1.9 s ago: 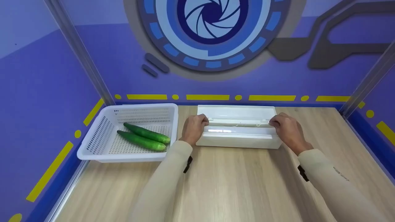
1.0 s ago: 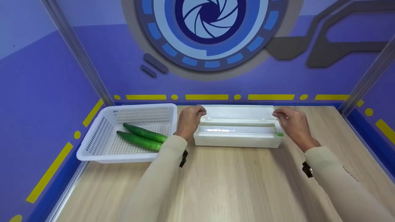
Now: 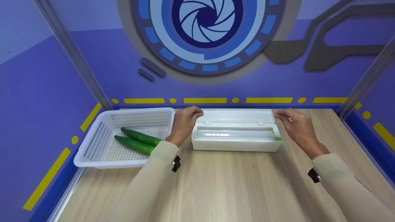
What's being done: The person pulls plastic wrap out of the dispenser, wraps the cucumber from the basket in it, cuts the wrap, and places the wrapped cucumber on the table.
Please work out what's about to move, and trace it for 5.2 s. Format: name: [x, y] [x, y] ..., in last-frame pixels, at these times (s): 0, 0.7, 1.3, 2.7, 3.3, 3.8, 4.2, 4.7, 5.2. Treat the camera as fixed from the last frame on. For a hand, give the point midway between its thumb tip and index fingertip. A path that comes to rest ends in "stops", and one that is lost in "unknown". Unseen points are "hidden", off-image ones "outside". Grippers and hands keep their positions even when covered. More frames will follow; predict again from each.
clear plastic wrap sheet: [238, 122] [238, 119] [237, 122] [240, 122] [243, 133] [241, 152] [240, 159] stops
left hand: [206, 115] [205, 112] [204, 116] [202, 116] [204, 132] [205, 163] [205, 172] [204, 166] [205, 170]
right hand: [277, 118] [278, 114] [279, 118] [289, 120] [291, 138] [286, 169] [284, 179] [287, 177] [291, 182]

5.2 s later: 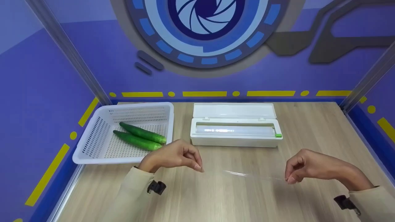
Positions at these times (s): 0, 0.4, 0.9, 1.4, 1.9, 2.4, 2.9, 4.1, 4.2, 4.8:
clear plastic wrap sheet: [241, 158] [241, 162] [238, 166] [237, 168] stops
left hand: [203, 170] [205, 179] [204, 194] [203, 199] [203, 201] [209, 195] [209, 196] [207, 196] [207, 196] [189, 149]
right hand: [290, 182] [290, 187] [281, 201] [278, 206] [277, 207] [275, 205] [272, 197] [272, 191] stops

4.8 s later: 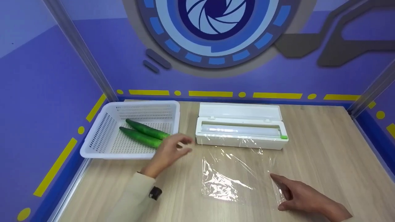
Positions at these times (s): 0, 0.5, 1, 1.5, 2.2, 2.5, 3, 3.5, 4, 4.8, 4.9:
green cucumber: [143, 139] [143, 138] [143, 138] [140, 141] [143, 137] [144, 134] [149, 129] [168, 132] [191, 146] [218, 161] [221, 163]
left hand: [194, 147] [164, 138] [158, 140] [155, 142] [157, 138] [158, 134] [168, 126] [189, 133] [213, 148] [238, 166] [239, 168]

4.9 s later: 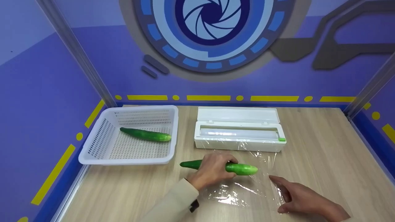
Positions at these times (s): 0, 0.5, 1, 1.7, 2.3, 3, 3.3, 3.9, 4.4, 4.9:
green cucumber: [220, 166] [228, 173] [235, 179] [238, 183] [238, 183] [239, 182] stops
left hand: [238, 171] [245, 177] [252, 183] [255, 186] [255, 186] [257, 185] [260, 185] stops
right hand: [275, 195] [275, 194] [274, 195] [275, 194] [274, 194] [274, 195] [275, 195] [275, 195] [283, 211] [284, 209]

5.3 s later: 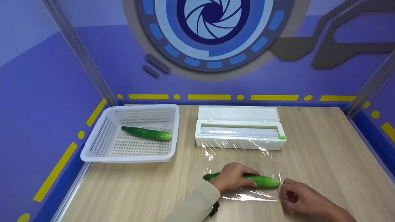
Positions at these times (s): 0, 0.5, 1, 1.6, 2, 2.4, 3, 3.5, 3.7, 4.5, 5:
left hand: [260, 182] [261, 182] [259, 182] [260, 182] [260, 182] [260, 182] [260, 182] [260, 182] [260, 183] [259, 179] [232, 193]
right hand: [286, 204] [288, 194] [287, 192] [283, 189] [282, 185] [277, 178] [277, 179] [272, 179] [272, 177] [271, 189] [270, 188]

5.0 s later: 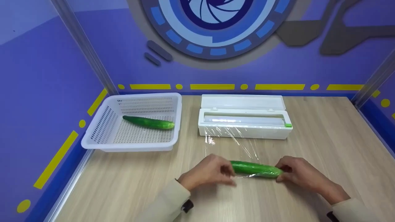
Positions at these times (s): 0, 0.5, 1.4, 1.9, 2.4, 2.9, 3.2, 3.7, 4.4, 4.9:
left hand: [236, 181] [214, 182] [214, 161] [211, 158] [211, 158] [210, 160] [211, 162] [213, 167] stops

